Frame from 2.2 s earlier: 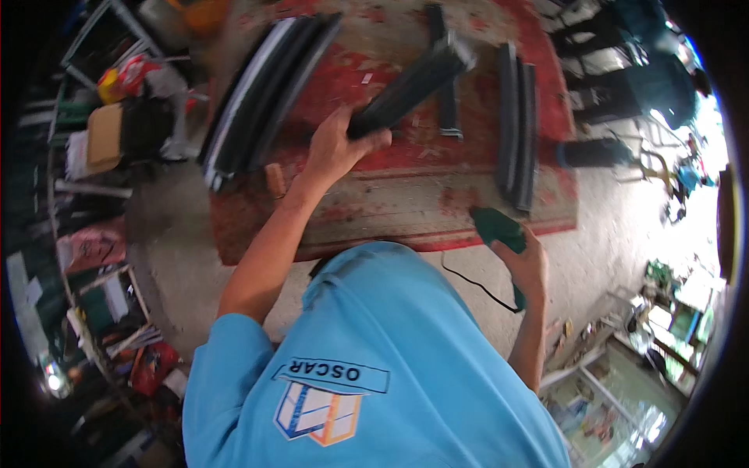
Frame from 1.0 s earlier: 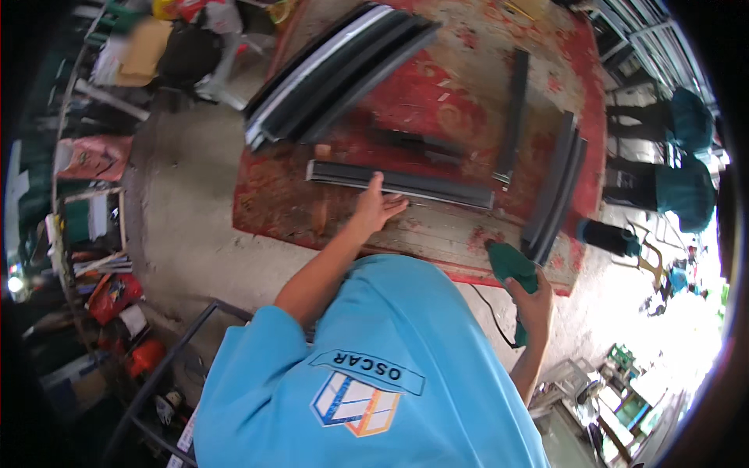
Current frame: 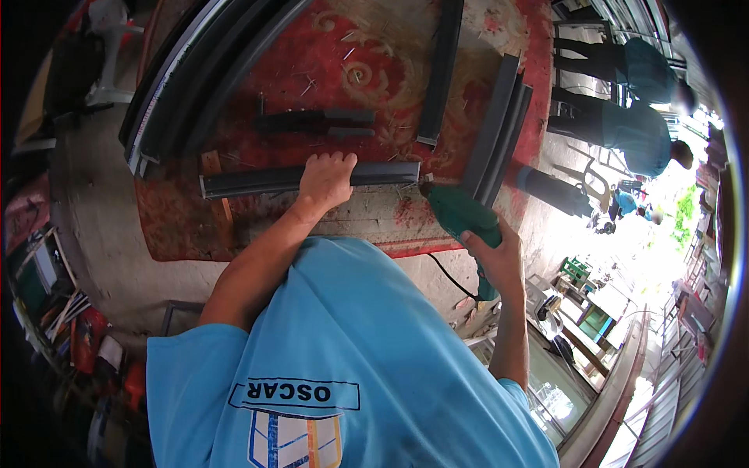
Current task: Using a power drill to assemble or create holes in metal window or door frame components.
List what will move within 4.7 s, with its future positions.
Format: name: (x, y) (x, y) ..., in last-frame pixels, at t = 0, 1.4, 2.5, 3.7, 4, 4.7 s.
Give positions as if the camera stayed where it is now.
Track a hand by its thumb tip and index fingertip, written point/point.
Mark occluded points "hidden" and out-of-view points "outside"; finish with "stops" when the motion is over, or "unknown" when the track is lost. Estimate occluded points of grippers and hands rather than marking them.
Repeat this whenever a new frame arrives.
green power drill: (465, 216) (463, 212) (466, 204) (467, 199) stops
right hand: (464, 235)/(478, 215) (462, 235)/(476, 207) (461, 223)/(472, 205) (463, 223)/(478, 190) (463, 222)/(478, 189) (469, 215)/(479, 182)

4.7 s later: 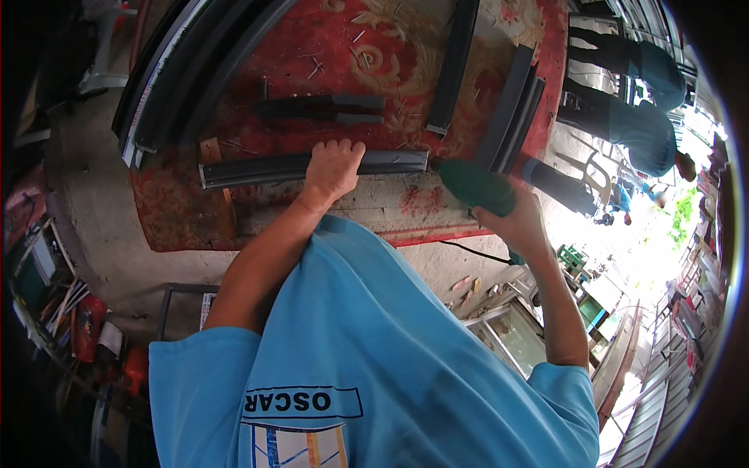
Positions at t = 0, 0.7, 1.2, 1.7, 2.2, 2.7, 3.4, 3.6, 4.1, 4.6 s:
green power drill: (477, 190) (480, 178) (485, 230) (457, 235) (425, 204) (415, 210) (417, 212) (414, 207) (431, 218) (464, 251)
dark aluminium frame profile: (314, 166) (314, 165) (315, 158) (332, 142) (418, 33) (426, 36) (441, 46) stops
dark aluminium frame profile: (506, 111) (506, 111) (506, 111) (506, 111) (506, 111) (506, 111) (510, 92) (540, 55) (459, 100) (350, 175)
left hand: (350, 172)/(354, 153) (353, 172)/(354, 153) (355, 168)/(355, 148) (368, 157)/(367, 115) outside (435, 25)/(424, 8) (498, 81)/(498, 78) (528, 15)/(528, 24) (408, 93)/(402, 58) (380, 167)/(369, 161)
right hand: (479, 211)/(490, 178) (484, 201)/(492, 178) (478, 253)/(493, 229) (458, 252)/(457, 244) (442, 223)/(421, 205) (434, 226)/(407, 209) (434, 228)/(411, 208) (433, 222)/(411, 205) (448, 236)/(428, 219) (483, 278)/(456, 256)

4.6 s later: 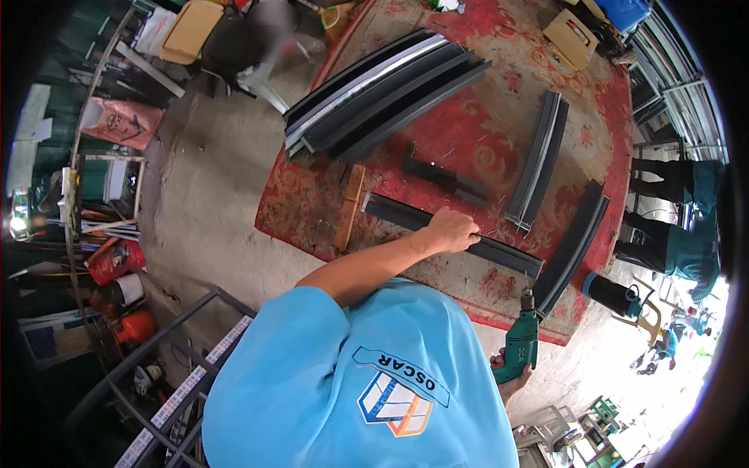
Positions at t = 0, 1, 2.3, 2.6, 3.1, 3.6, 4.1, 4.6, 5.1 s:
green power drill: (521, 339) (548, 312) (540, 286) (539, 283) (539, 280) (539, 279) (539, 270) stops
dark aluminium frame profile: (454, 236) (432, 235) (423, 234) stops
left hand: (476, 240)/(468, 235) (445, 255)/(444, 230) (433, 253)/(434, 232) stops
right hand: (532, 365)/(512, 344) (555, 327)/(550, 326) (538, 302)/(549, 286) (538, 297)/(549, 283) (537, 295)/(548, 281) (537, 293)/(548, 279) (538, 287)/(551, 264) (540, 288)/(549, 261) (537, 277)/(549, 261)

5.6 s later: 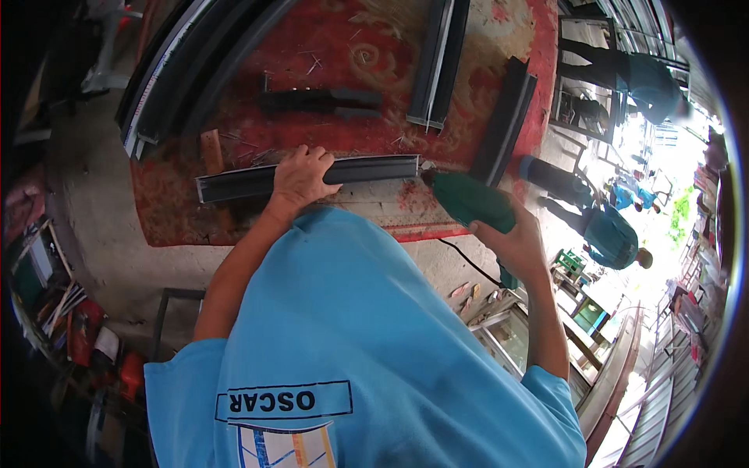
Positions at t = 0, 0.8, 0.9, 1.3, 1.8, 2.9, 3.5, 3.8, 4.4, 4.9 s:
green power drill: (472, 202) (462, 204) (461, 204) (462, 203) (464, 197) (469, 191) (467, 247) (440, 261) (442, 257) (444, 241)
dark aluminium frame profile: (308, 175) (309, 175) (308, 175) (309, 175) (307, 176) (308, 174) (320, 173) (282, 67) (296, 155) (305, 146)
left hand: (335, 186)/(326, 164) (335, 185)/(326, 163) (335, 185)/(326, 163) (335, 185)/(326, 164) (336, 186)/(326, 164) (337, 186)/(326, 164) (340, 181)/(323, 152) (308, 95)/(300, 84) (289, 143)/(300, 145) (338, 170)/(327, 165)
right hand: (473, 226)/(484, 196) (463, 227)/(476, 196) (463, 227)/(476, 196) (463, 226)/(475, 196) (468, 218)/(477, 187) (477, 200)/(485, 189) (464, 267)/(481, 245) (440, 279)/(453, 259) (441, 276)/(454, 255) (446, 261)/(460, 239)

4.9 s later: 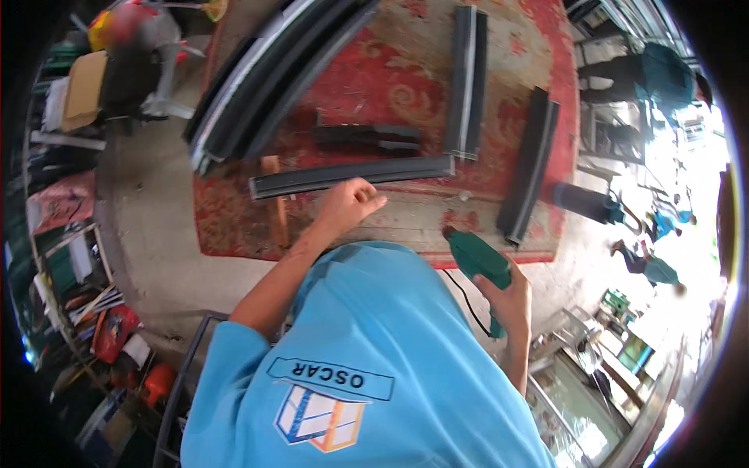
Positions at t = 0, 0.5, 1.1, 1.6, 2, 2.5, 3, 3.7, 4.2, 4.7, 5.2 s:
green power drill: (479, 260) (499, 223) (491, 225) (490, 225) (486, 224) (486, 223) (488, 212) (477, 220) (493, 215) (490, 210) (489, 210)
dark aluminium frame profile: (353, 174) (352, 193) stops
left hand: (382, 195)/(373, 193) (384, 205)/(387, 181) stops
right hand: (480, 278)/(494, 258) (499, 242)/(514, 221) (492, 245)/(508, 220) (491, 245)/(507, 220) (488, 245)/(503, 216) (488, 247)/(500, 213) (497, 236)/(499, 199) (477, 244)/(491, 209) (493, 241)/(507, 205) (492, 234)/(505, 201) (490, 232)/(502, 199)

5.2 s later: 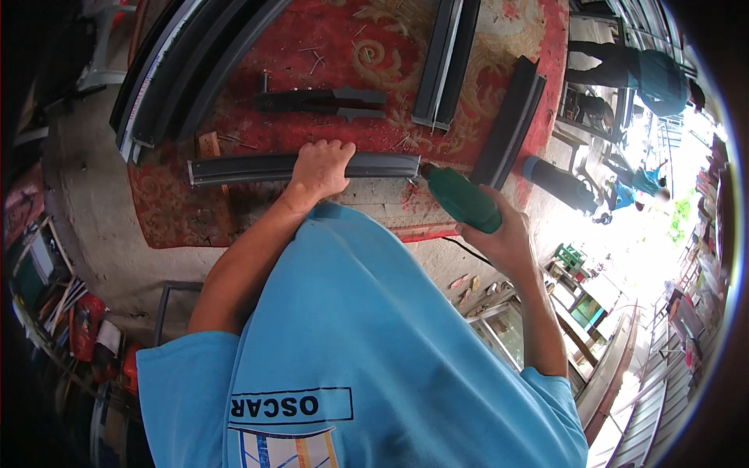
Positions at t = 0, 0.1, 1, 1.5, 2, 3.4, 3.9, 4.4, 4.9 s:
green power drill: (463, 199) (464, 199) (464, 198) (470, 191) (468, 189) (435, 256) (441, 272) (446, 273) (447, 275)
dark aluminium frame profile: (304, 166) (305, 166) (304, 166) (304, 166) (306, 166) (393, 57) (393, 25) (425, 28) (425, 28)
left hand: (341, 173)/(346, 153) (341, 172)/(346, 153) (343, 177)/(345, 151) (342, 177)/(343, 154) (342, 175)/(342, 157) (431, 27)/(391, 34) outside (484, 159)/(471, 131) (494, 132)/(491, 127)

